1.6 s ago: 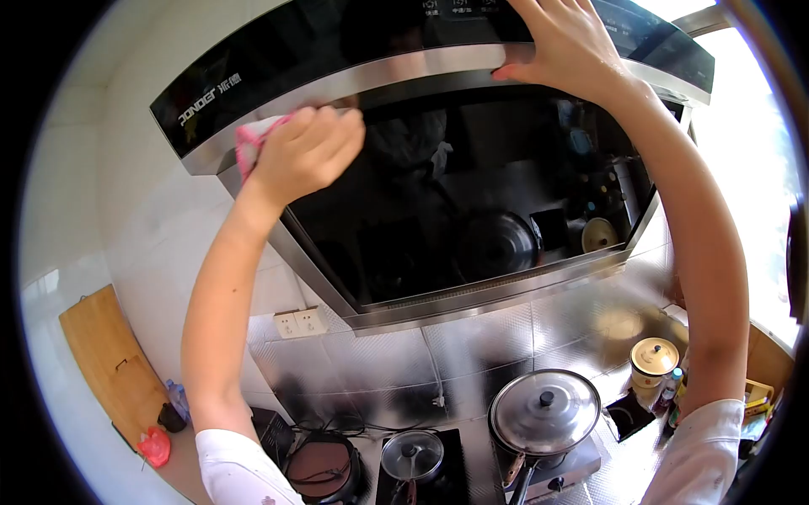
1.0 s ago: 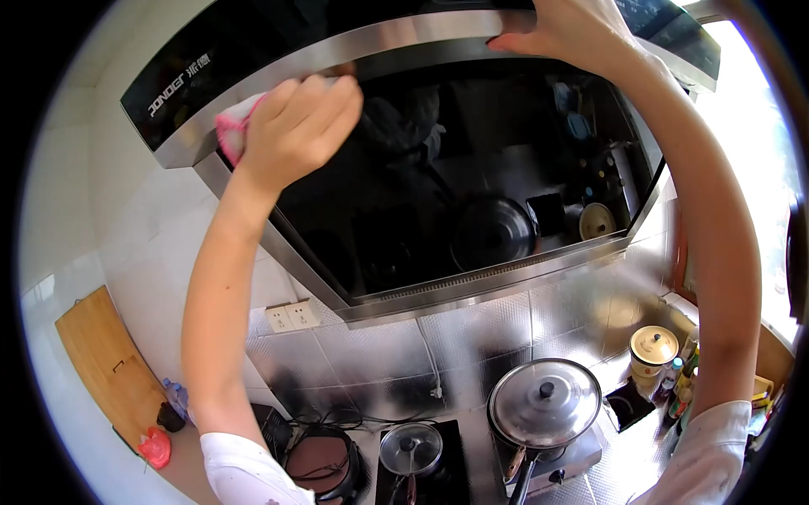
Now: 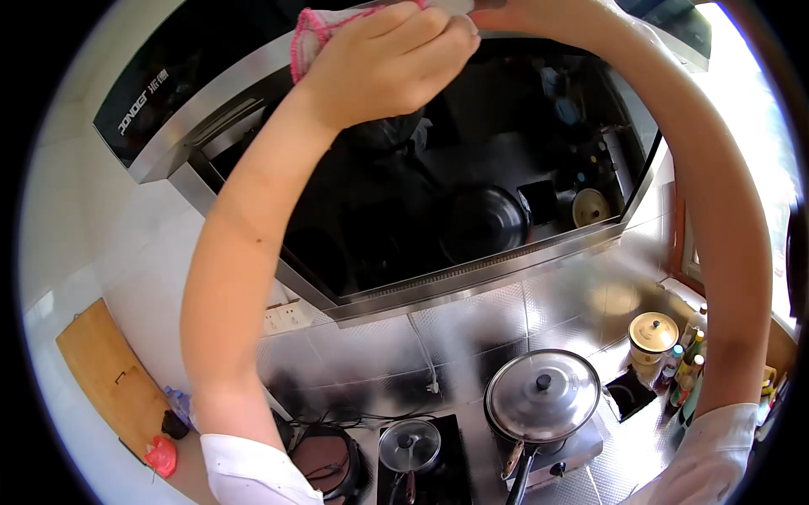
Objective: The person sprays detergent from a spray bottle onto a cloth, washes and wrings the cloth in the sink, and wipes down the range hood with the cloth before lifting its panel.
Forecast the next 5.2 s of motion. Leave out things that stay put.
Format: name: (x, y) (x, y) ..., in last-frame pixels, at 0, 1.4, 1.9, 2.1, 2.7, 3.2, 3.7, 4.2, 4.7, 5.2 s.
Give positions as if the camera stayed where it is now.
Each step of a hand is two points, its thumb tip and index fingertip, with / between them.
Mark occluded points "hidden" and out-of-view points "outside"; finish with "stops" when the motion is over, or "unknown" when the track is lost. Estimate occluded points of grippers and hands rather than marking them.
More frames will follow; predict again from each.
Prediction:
white cloth with pink trim: (324, 32) (282, 74) (353, 51) (239, 95) (215, 119) (170, 153) (149, 175) (159, 199) (193, 217) (229, 234)
left hand: (424, 59)/(460, 35) (319, 99)/(357, 68) (390, 73)/(442, 38) (277, 110)/(316, 78) (233, 137)/(265, 108) (197, 162)/(221, 132) (186, 178)/(194, 147) (188, 208)/(183, 181) (227, 212)/(214, 188) (250, 240)/(250, 216)
right hand: (479, 4)/outside outside outside (483, 0)/outside (490, 5)/outside (486, 9)/outside (489, 4)/outside (344, 116)/(282, 112) (350, 168)/(304, 144) (349, 165)/(306, 145)

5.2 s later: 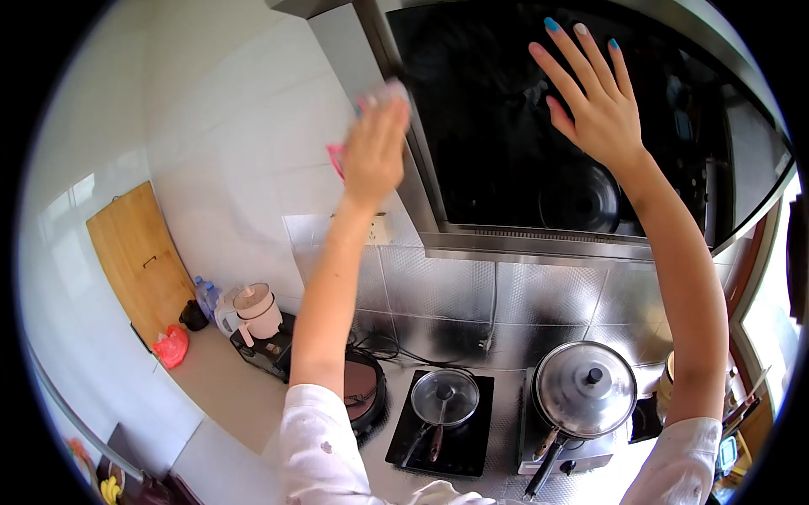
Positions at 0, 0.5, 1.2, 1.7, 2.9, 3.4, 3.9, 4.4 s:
white cloth with pink trim: (363, 114) (371, 154) (360, 136) (400, 209) (384, 176) (410, 227) (375, 144) (391, 174)
left hand: (386, 129)/(400, 101) (399, 169)/(418, 152) (395, 159)/(415, 148) (419, 224)/(433, 216) (397, 199)/(427, 192) (423, 240)/(444, 227) (382, 170)/(413, 161) (407, 191)/(423, 170)
right hand: (557, 89)/(531, 47) (557, 102)/(541, 51) (521, 371)/(527, 366) (519, 380)/(523, 370) (517, 418)/(518, 414) (528, 421)/(528, 418) (506, 418)/(504, 416) (486, 425)/(483, 422)

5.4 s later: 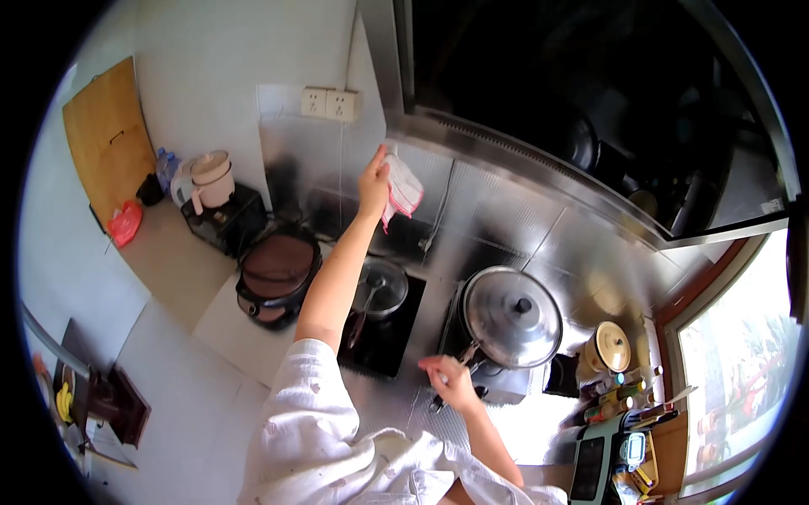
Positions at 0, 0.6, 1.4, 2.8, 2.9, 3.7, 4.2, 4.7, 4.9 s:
white cloth with pink trim: (401, 187) (307, 246) hidden hidden hidden hidden hidden hidden hidden
left hand: (386, 166)/(389, 148) (295, 219)/(306, 211) (277, 216)/(278, 214) outside stops
right hand: (427, 369)/(422, 363) (307, 236)/(320, 212) unknown

